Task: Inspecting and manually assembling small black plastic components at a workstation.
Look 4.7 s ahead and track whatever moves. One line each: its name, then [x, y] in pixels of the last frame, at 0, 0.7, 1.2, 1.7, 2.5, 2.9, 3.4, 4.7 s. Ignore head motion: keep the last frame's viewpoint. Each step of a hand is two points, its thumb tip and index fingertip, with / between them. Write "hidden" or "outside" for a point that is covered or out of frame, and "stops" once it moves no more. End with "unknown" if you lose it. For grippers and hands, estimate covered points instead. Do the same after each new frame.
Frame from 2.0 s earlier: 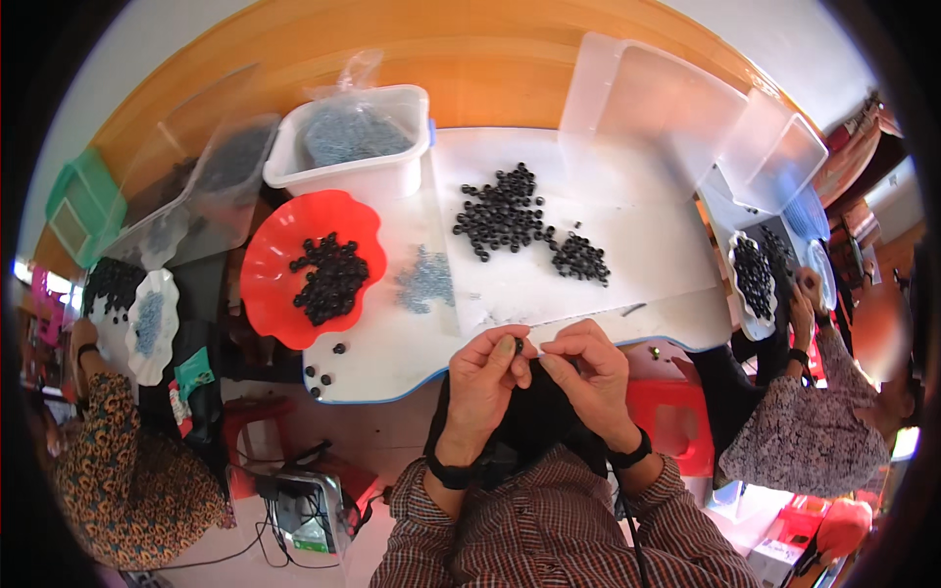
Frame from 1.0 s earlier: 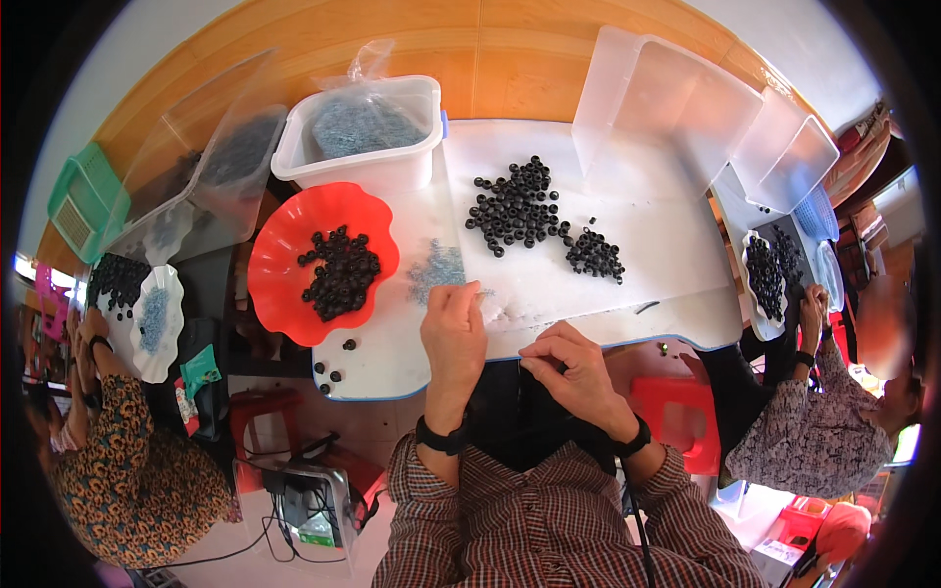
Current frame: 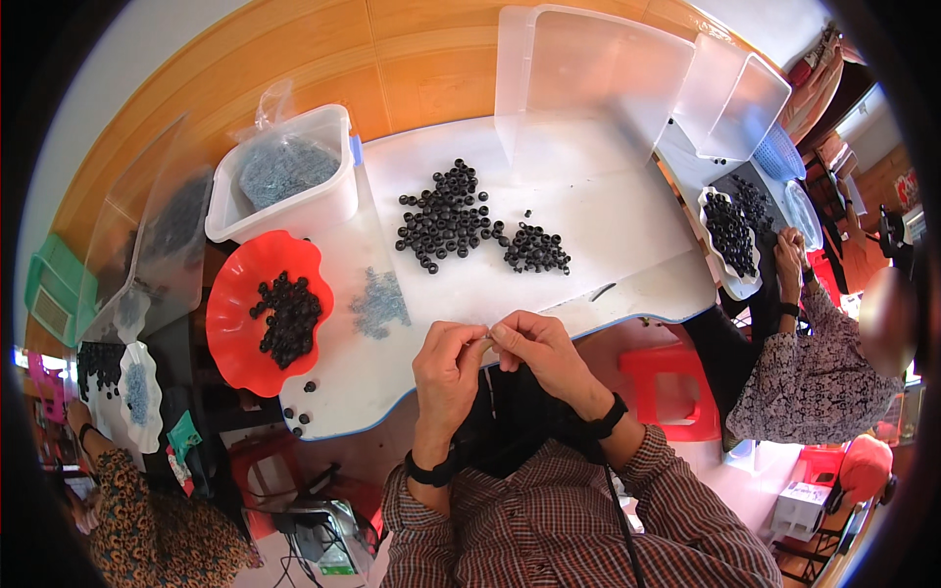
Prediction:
black plastic cap: hidden hidden hidden hidden hidden [510, 269] [506, 271] [511, 322]
tiny translucent white plastic piece: [488, 332] [503, 342] [518, 332] [532, 329] [537, 327] [538, 325] hidden hidden
left hand: [482, 339]/[480, 331] [494, 330]/[495, 332] [464, 308]/[462, 303] [509, 287]/[511, 276] [514, 269]/[509, 260] [509, 279]/[508, 261] [507, 276]/[506, 266] [498, 320]/[512, 307]
right hand: [500, 329]/[492, 339] [513, 331]/[502, 333] [523, 331]/[517, 329] [539, 331]/[534, 329] [544, 328]/[539, 329] [545, 328]/[542, 330] [537, 306]/[528, 305] [534, 328]/[531, 319]

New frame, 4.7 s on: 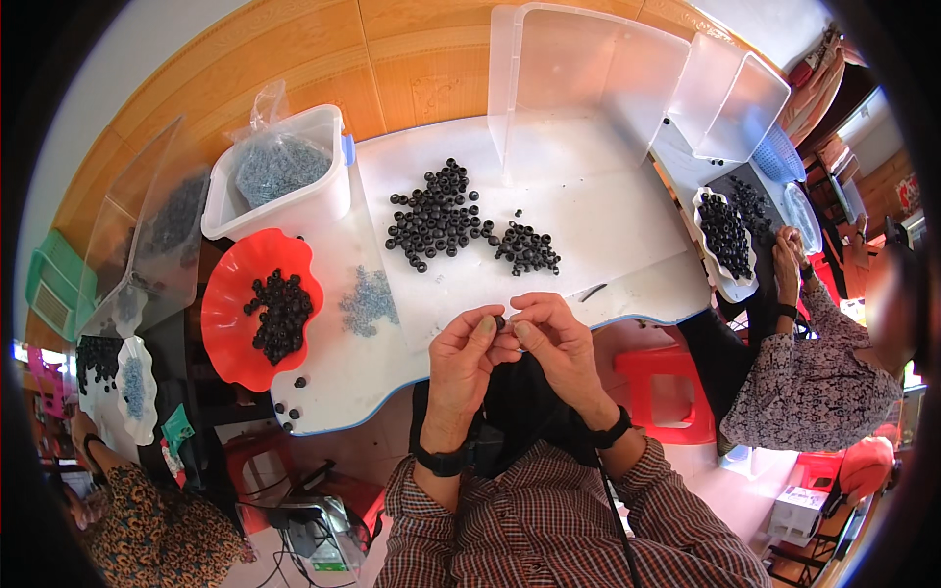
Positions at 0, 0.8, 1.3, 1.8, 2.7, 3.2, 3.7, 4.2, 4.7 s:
small black plastic insert: hidden hidden hidden [518, 273] [499, 315] [496, 320] [498, 317] [492, 317] [492, 320]
right hand: [521, 329]/[518, 320] [515, 334]/[514, 328] [528, 296]/[531, 293] [524, 278]/[526, 273] [508, 321]/[510, 317] [507, 322]/[500, 313] [506, 321]/[501, 309] [499, 319]/[493, 314] [500, 319]/[493, 316]

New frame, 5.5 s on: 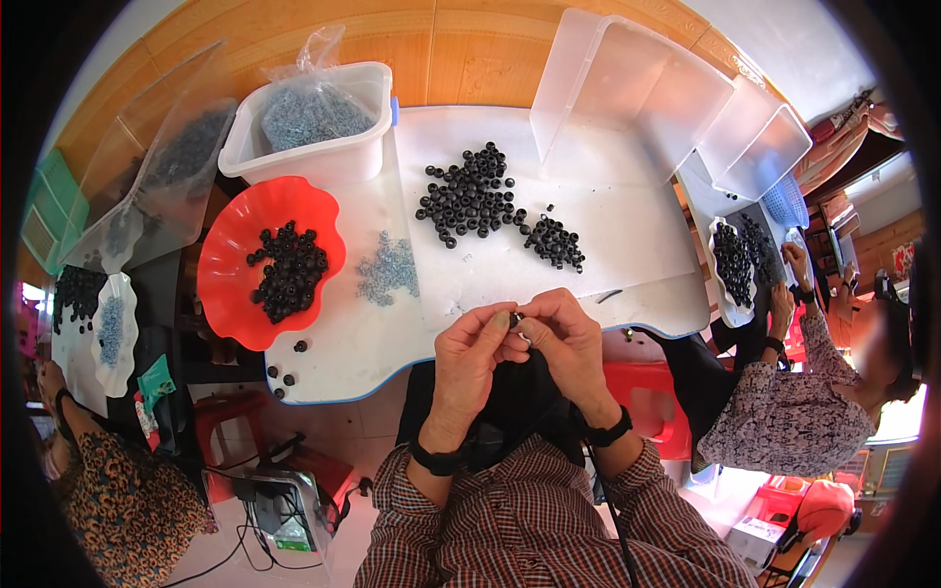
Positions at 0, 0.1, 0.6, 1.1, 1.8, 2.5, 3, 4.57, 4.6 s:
black plastic cap: [513, 319] [513, 319] [515, 324] [509, 329] [501, 339] hidden hidden hidden hidden
left hand: [500, 316]/[515, 306] [502, 316]/[515, 306] [501, 322]/[513, 309] [495, 326]/[506, 310] [488, 331]/[502, 318] [359, 283]/[364, 275] [415, 272]/[411, 267] [517, 247]/[525, 238] [519, 245]/[528, 235]
right hand: [525, 324]/[526, 313] [525, 324]/[526, 313] [527, 326]/[528, 317] [524, 331]/[527, 321] [516, 356]/[515, 339] [514, 357]/[512, 349] [500, 359]/[500, 351] [548, 306]/[549, 303] [548, 306]/[549, 302]

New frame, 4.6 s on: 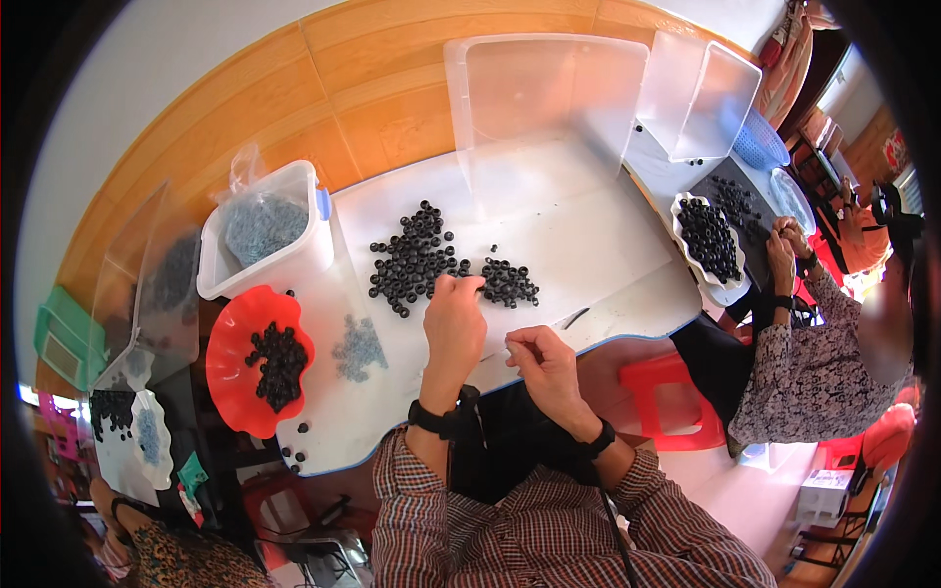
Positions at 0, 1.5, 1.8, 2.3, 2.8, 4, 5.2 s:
black plastic cap: hidden [478, 313] [475, 346] [469, 363] [442, 376] hidden [444, 392]
left hand: [472, 294]/[478, 282] [469, 315]/[477, 301] [463, 345]/[476, 333] [457, 363]/[467, 348] [428, 376]/[436, 366] [459, 393]/[469, 388] [433, 389]/[443, 380]
right hand: [513, 346]/[514, 342] [509, 350]/[509, 346] [507, 356]/[505, 348] [492, 351]/[489, 344] [472, 350]/[467, 341] [473, 405]/[481, 395] [482, 336]/[473, 331]

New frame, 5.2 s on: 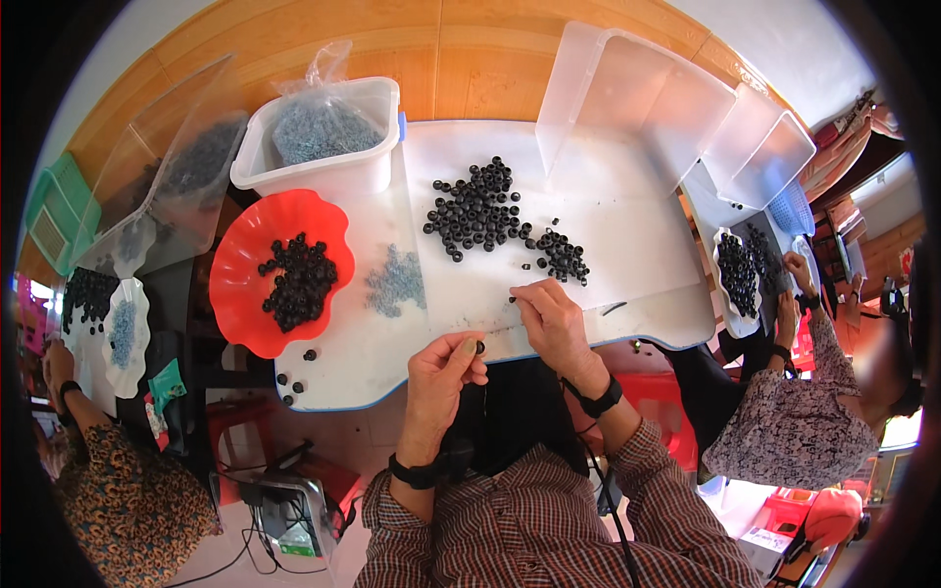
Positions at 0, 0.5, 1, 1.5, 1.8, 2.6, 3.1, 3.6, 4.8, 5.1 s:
black plastic cap: [479, 347] [478, 346] [483, 341] [485, 339] [488, 341] [496, 355] [491, 350] [491, 345] stops
small black plastic insert: [512, 298] [513, 299] [514, 300] [515, 301] [515, 301] [515, 301] [515, 301] [515, 297] [507, 330] [504, 341]
left hand: [470, 342]/[480, 335] [469, 341]/[480, 334] [472, 337]/[484, 330] [474, 333]/[487, 327] [478, 337]/[490, 329] [483, 347]/[498, 337] [481, 345]/[493, 337] [478, 340]/[492, 332] stops
right hand: [526, 301]/[520, 294] [514, 308]/[513, 301] [512, 311]/[513, 304] [502, 340]/[504, 332] [501, 342]/[505, 334] [510, 351]/[510, 351] [524, 318]/[526, 310] [525, 301]/[522, 293] [516, 333]/[511, 321] [514, 342]/[510, 328]

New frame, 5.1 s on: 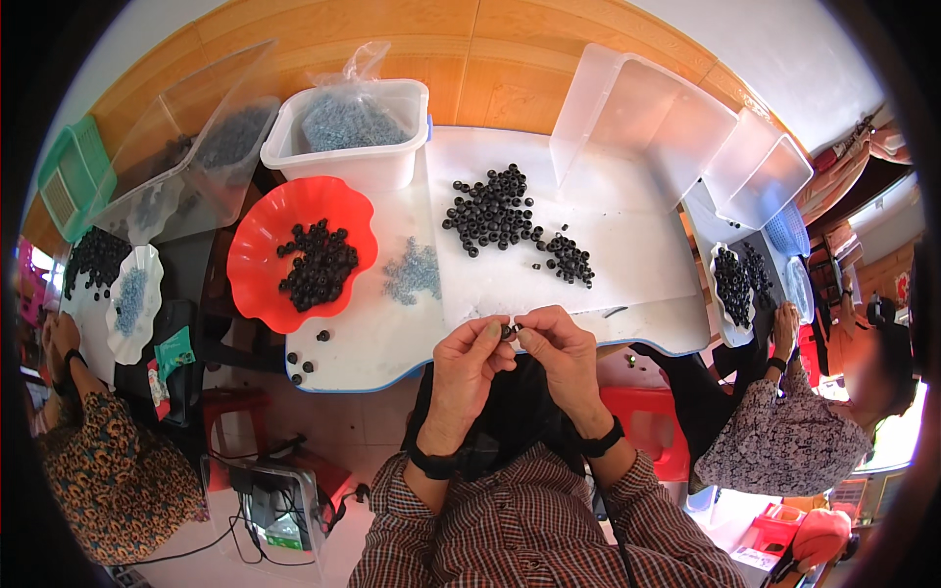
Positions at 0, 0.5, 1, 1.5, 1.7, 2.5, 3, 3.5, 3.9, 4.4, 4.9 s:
black plastic cap: [507, 332] [508, 331] [510, 334] [507, 343] [502, 344] [483, 346] [481, 339] [478, 332] [473, 328] hidden hidden
small black plastic insert: [518, 328] [513, 330] [515, 333] hidden hidden hidden hidden [485, 332] [478, 328] hidden hidden
left hand: [491, 326]/[506, 320] [493, 327]/[507, 321] [494, 331]/[503, 317] [496, 340]/[499, 325] [504, 345]/[502, 329] [469, 338]/[485, 327] [441, 328]/[448, 307] [482, 346]/[481, 310] [471, 338]/[469, 315] [353, 271]/[330, 257] [488, 320]/[483, 305]
right hand: [524, 333]/[521, 320] [519, 336]/[517, 324] [521, 336]/[521, 325] [515, 347]/[515, 336] [513, 351]/[514, 341] [523, 358]/[521, 340] [509, 360]/[503, 346] [506, 340]/[497, 332] [504, 340]/[501, 341] [527, 317]/[528, 313] [557, 273]/[556, 263]

